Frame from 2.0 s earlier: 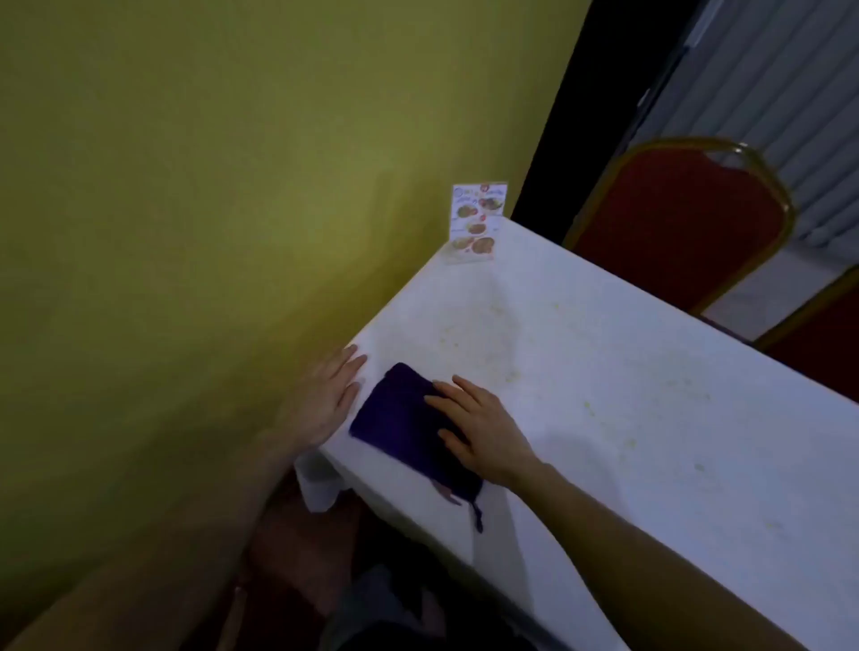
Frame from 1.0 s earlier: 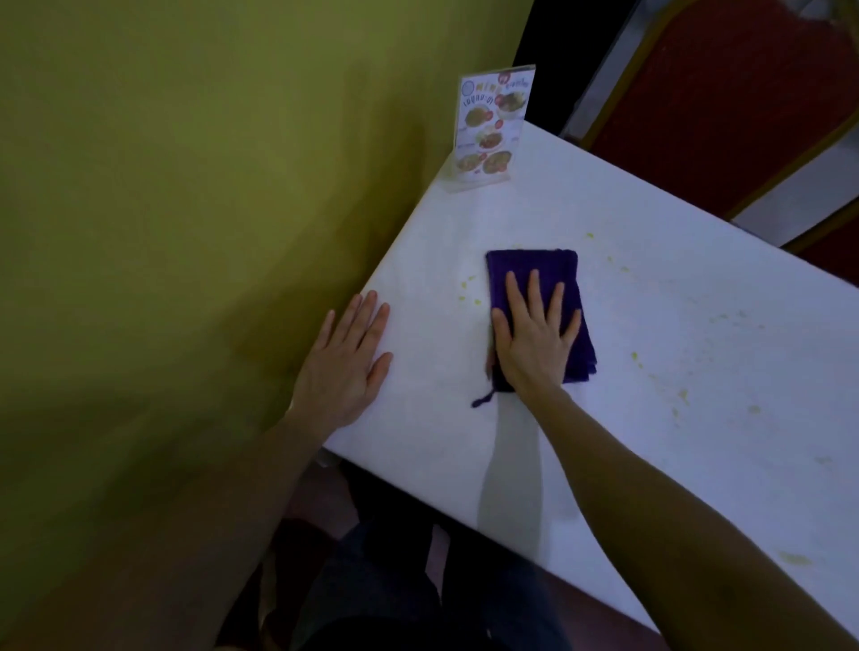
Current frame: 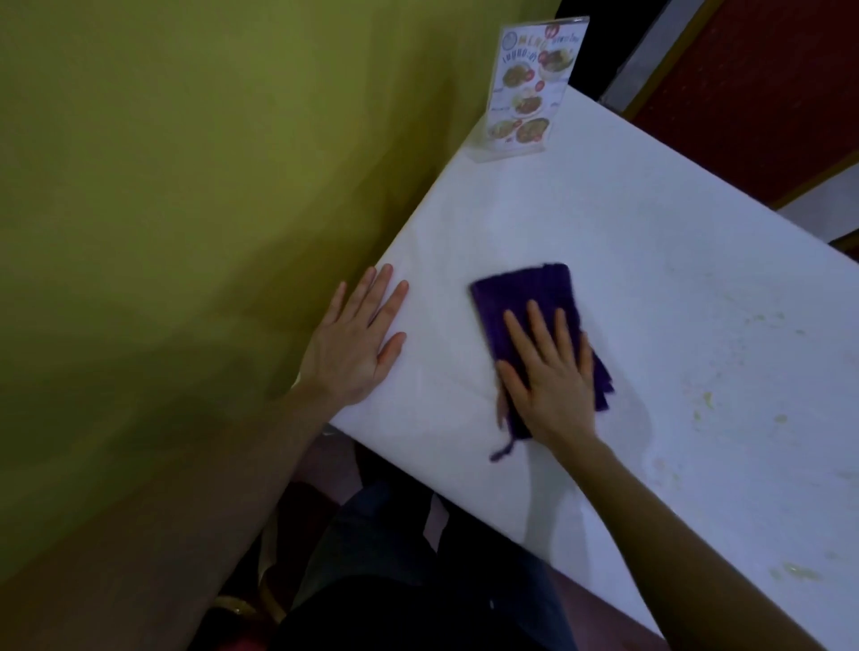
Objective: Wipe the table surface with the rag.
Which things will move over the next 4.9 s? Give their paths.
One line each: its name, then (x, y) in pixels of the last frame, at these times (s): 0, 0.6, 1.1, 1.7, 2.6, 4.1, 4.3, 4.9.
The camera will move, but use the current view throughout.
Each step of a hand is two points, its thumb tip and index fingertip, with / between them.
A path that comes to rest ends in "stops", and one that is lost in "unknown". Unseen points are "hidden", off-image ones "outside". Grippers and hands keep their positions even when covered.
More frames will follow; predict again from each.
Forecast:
purple rag: (540, 349) (487, 266) (594, 283) (580, 287) (628, 255) (606, 226) (595, 320) (548, 378)
left hand: (401, 329)/(398, 282) (398, 331)/(397, 282) (397, 330)/(396, 282) (398, 331)/(397, 282) (485, 254)/(481, 211) stops
right hand: (505, 362)/(513, 317) (446, 277)/(458, 237) (552, 284)/(573, 250) (544, 295)/(560, 259) (589, 255)/(614, 222) (570, 232)/(589, 199) (559, 328)/(577, 288) (512, 390)/(531, 344)

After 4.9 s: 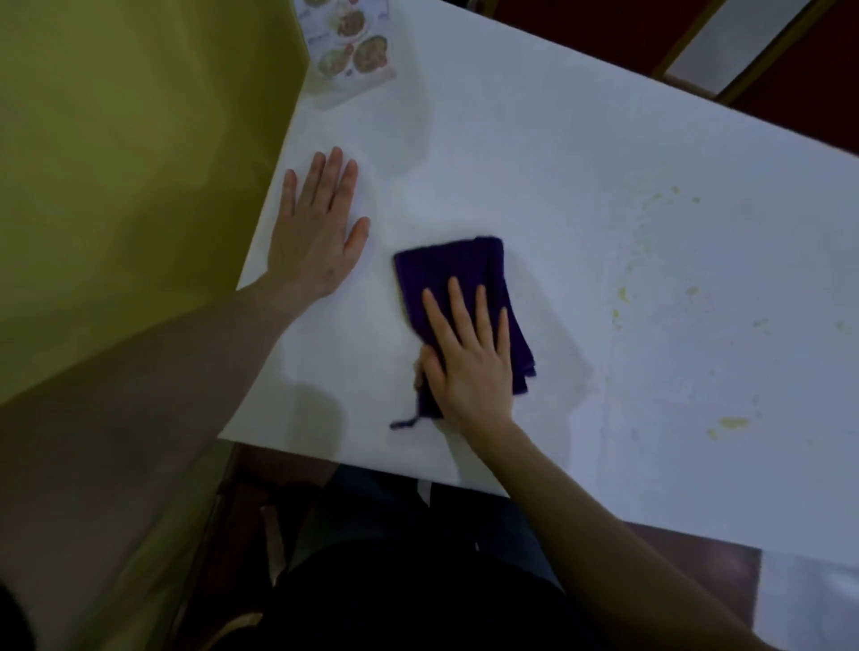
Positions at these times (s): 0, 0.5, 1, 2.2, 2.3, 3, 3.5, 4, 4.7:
purple rag: (463, 323) (568, 318) (695, 382) (636, 417) (582, 407) (622, 375) (703, 304) (582, 243) (601, 247)
left hand: (361, 218)/(346, 165) (446, 316)/(445, 265) (475, 310)/(472, 257) (490, 277)/(491, 227) (457, 271)/(454, 220) (448, 277)/(443, 226) (447, 277)/(445, 227) (506, 194)/(504, 150) (502, 196)/(499, 150)
right hand: (432, 347)/(437, 295) (528, 327)/(550, 284) (656, 381)/(685, 347) (593, 431)/(602, 382) (542, 430)/(542, 380) (578, 385)/(595, 342) (673, 308)/(688, 274) (561, 255)/(557, 218) (575, 257)/(574, 218)

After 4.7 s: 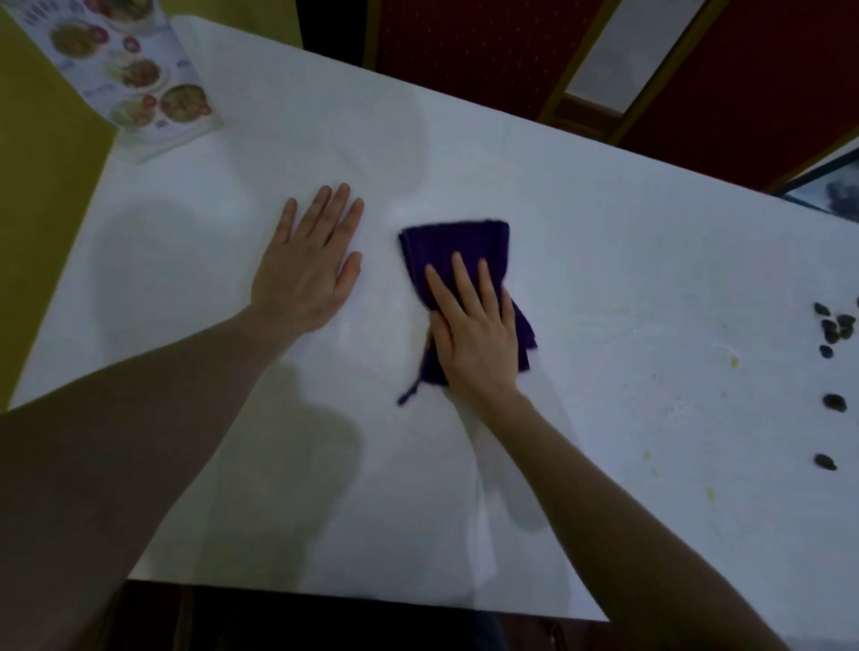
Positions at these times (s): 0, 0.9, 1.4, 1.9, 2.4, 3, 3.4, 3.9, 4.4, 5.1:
purple rag: (466, 301) (450, 254) (611, 258) (550, 385) (450, 394) (743, 518) (656, 446) (734, 392) (709, 459) (687, 448)
left hand: (353, 251)/(350, 200) (353, 251)/(350, 200) (353, 253)/(352, 201) (352, 253)/(352, 201) (346, 254)/(346, 202) (540, 373)/(534, 319) stops
right hand: (438, 314)/(435, 271) (425, 271)/(422, 228) (582, 251)/(607, 221) (516, 402)/(535, 352) (417, 411)/(429, 360) (713, 517)/(734, 475) (622, 457)/(637, 409) (703, 389)/(719, 354) (679, 475)/(691, 424) (660, 470)/(662, 418)

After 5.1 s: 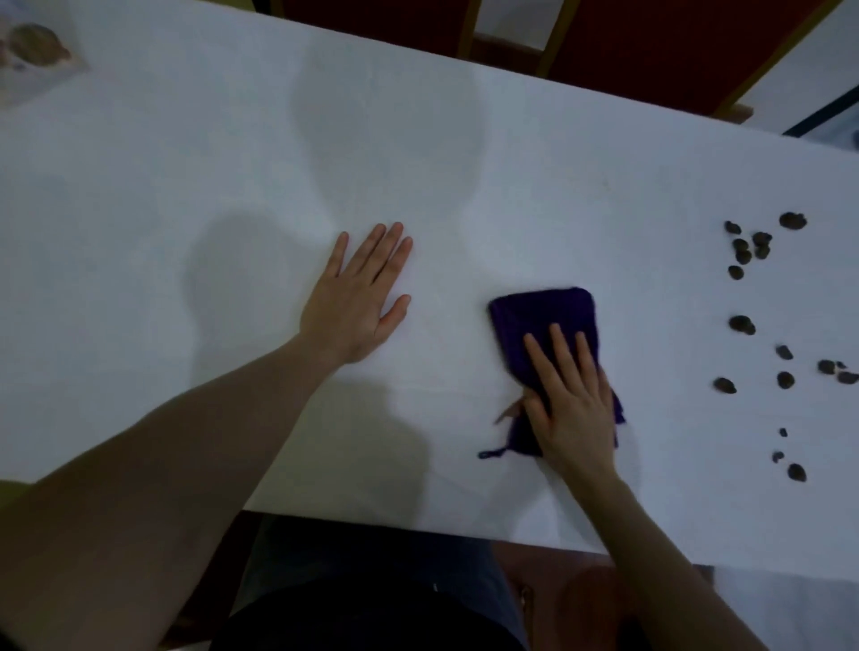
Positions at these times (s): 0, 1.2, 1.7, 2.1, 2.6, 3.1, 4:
purple rag: (556, 368) (551, 145) (661, 219) (495, 162) (655, 205) (554, 348) (574, 405)
left hand: (403, 294)/(401, 240) (418, 220)/(411, 172) (419, 217)/(411, 170) (418, 220)/(411, 172) (417, 219)/(410, 171) (405, 232)/(406, 183) (334, 358)/(327, 304)
right hand: (528, 391)/(534, 339) (517, 149)/(537, 109) (635, 224)/(653, 185) (471, 182)/(470, 137) (629, 205)/(648, 172) (528, 372)/(533, 320) (542, 418)/(554, 369)

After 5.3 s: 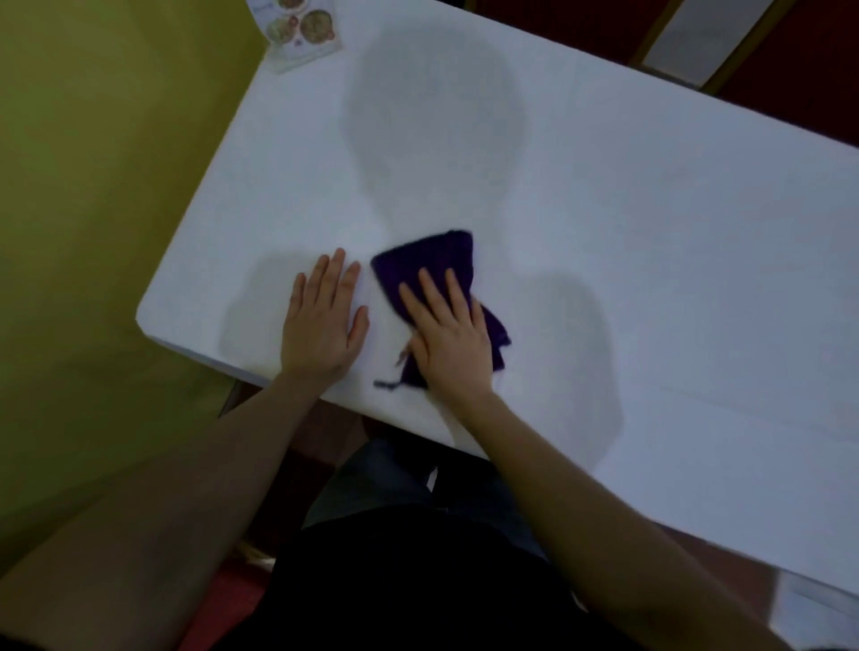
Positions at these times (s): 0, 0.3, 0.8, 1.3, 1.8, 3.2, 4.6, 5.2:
purple rag: (439, 307) (569, 368) (477, 326) (442, 95) (396, 265) (506, 352) (816, 445) outside
left hand: (360, 307)/(349, 267) (362, 307)/(349, 267) (299, 300)/(283, 261) (257, 316)/(229, 280) (257, 314)/(230, 279) (417, 296)/(411, 259) (767, 310)/(751, 271) (735, 273)/(738, 233)
right hand: (419, 335)/(411, 288) (541, 391)/(540, 343) (459, 356)/(449, 311) (417, 107)/(424, 70) (394, 296)/(367, 263) (488, 374)/(486, 328) (805, 472)/(798, 423) outside

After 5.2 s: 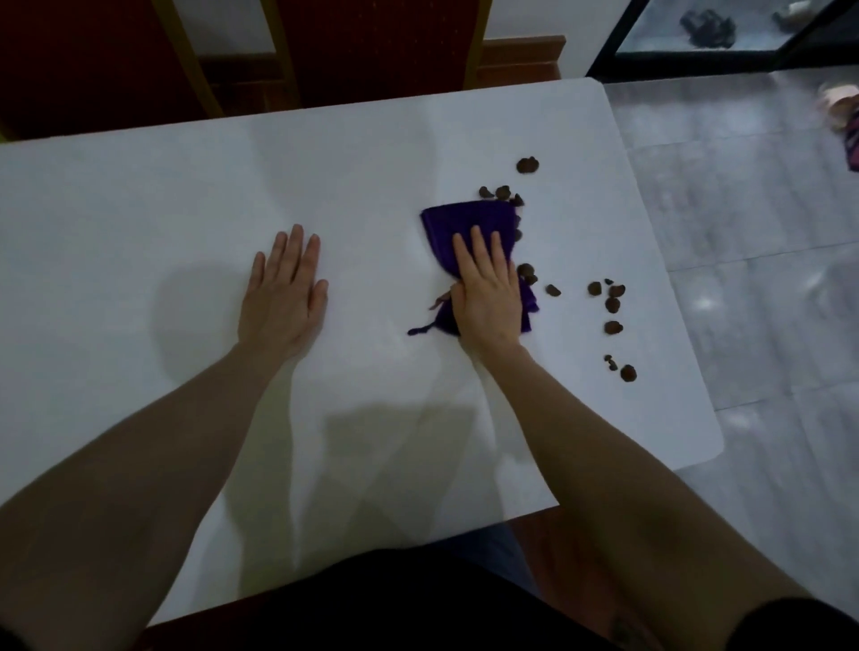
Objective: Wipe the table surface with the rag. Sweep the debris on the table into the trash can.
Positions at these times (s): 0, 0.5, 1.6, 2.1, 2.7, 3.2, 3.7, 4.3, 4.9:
purple rag: (478, 264) (580, 307) (505, 157) (582, 245) (484, 287) (483, 299) (483, 299) hidden hidden
brown debris pieces: (550, 266) (618, 305) (551, 200) (619, 304) (621, 316) (621, 316) (621, 316) (621, 316) hidden
left hand: (320, 282)/(309, 239) (320, 281)/(310, 237) (334, 236)/(331, 197) (334, 236)/(330, 195) (355, 290)/(350, 247) (416, 262)/(404, 216) (726, 248)/(704, 208) (604, 312)/(601, 280) (570, 318)/(574, 278)
right hand: (464, 281)/(463, 236) (558, 314)/(574, 275) (476, 164)/(508, 131) (551, 245)/(591, 220) (460, 301)/(471, 259) (529, 278)/(538, 237) (765, 288)/(772, 257) (688, 319)/(697, 296) (671, 322)/(679, 297)

